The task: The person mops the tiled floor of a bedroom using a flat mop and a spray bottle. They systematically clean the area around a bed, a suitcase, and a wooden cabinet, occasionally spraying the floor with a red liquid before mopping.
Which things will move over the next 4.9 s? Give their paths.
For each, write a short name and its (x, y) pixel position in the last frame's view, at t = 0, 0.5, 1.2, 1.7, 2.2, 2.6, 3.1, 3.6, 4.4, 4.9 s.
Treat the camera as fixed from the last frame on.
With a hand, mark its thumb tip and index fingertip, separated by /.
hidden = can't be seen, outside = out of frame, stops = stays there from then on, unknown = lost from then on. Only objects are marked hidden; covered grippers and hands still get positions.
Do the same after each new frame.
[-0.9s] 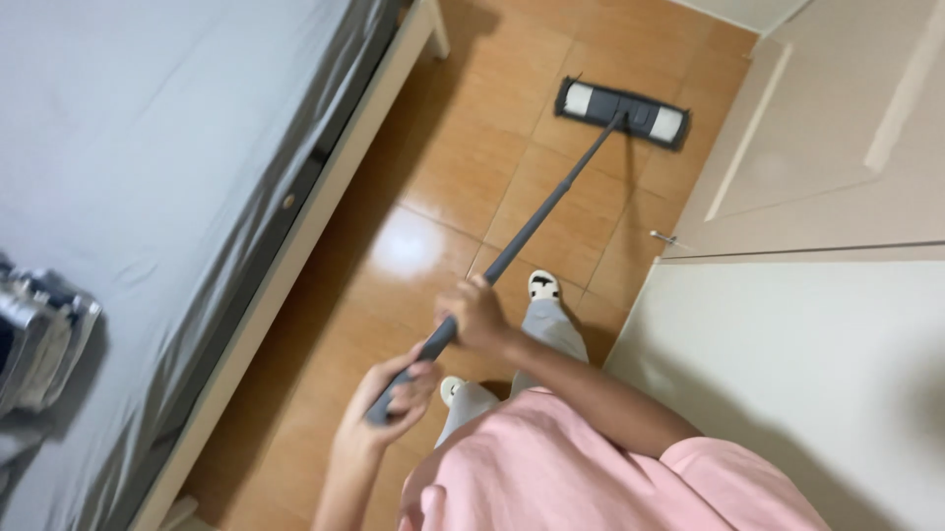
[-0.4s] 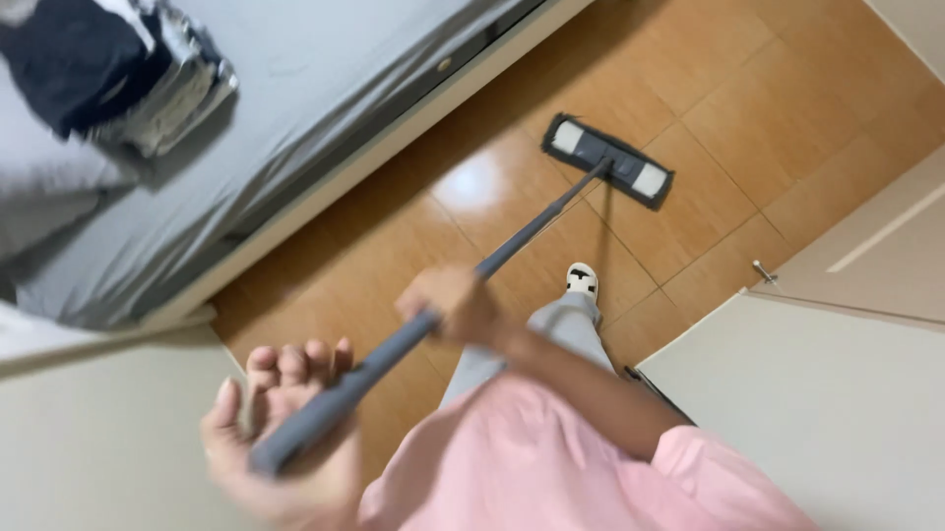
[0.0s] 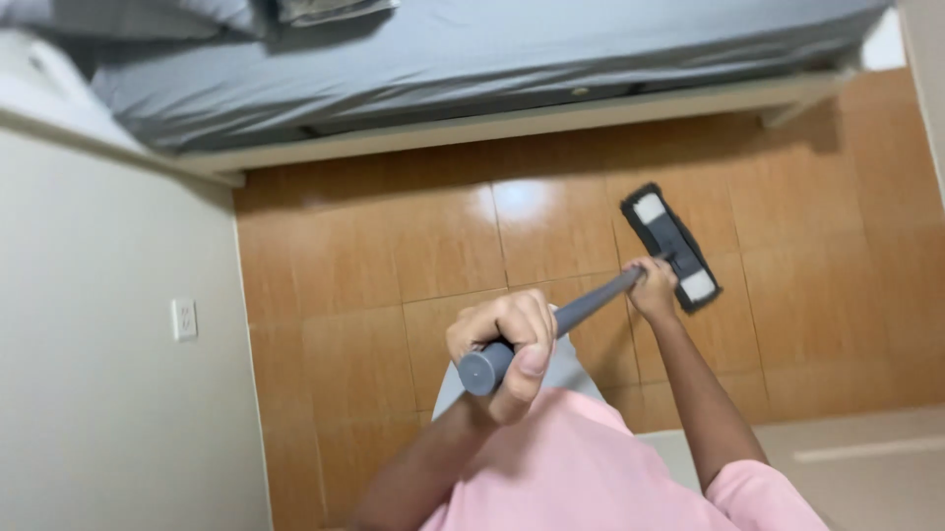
gray flat mop: (620, 283) (412, 349) (445, 338) (532, 294) (197, 406) (204, 399) (207, 319) (172, 443) outside outside
left hand: (537, 342)/(523, 355) outside (166, 514)/(198, 512) (390, 318)/(393, 332) outside outside (143, 456)/(179, 462) outside outside outside
right hand: (617, 275)/(623, 273) (422, 338)/(430, 334) (479, 332)/(476, 328) (542, 287)/(559, 287) (241, 386)/(267, 377) (258, 377)/(260, 370) (280, 301)/(255, 299) (263, 406)/(251, 407) outside outside

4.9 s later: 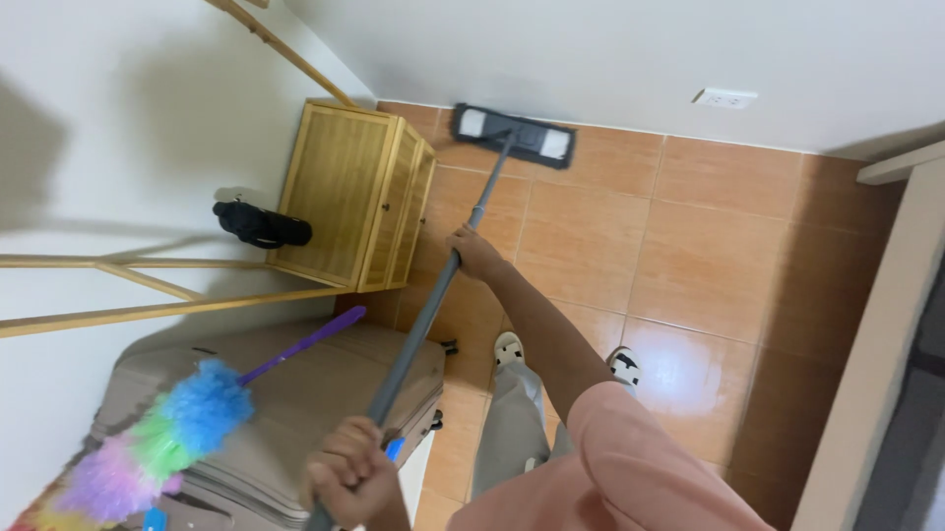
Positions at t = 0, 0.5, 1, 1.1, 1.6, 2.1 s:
gray flat mop: (452, 265) (584, 281) (822, 325) (816, 315) (550, 270) (502, 231)
left hand: (327, 465)/(358, 474) (458, 458)/(475, 478) (788, 478)/(767, 485) (771, 473)/(749, 480) (435, 514)/(449, 513) (556, 452)/(527, 451)
right hand: (460, 259)/(455, 252) (577, 272)/(577, 267) (786, 302)/(796, 283) (792, 284)/(789, 274) (560, 230)/(564, 230) (504, 198)/(507, 206)

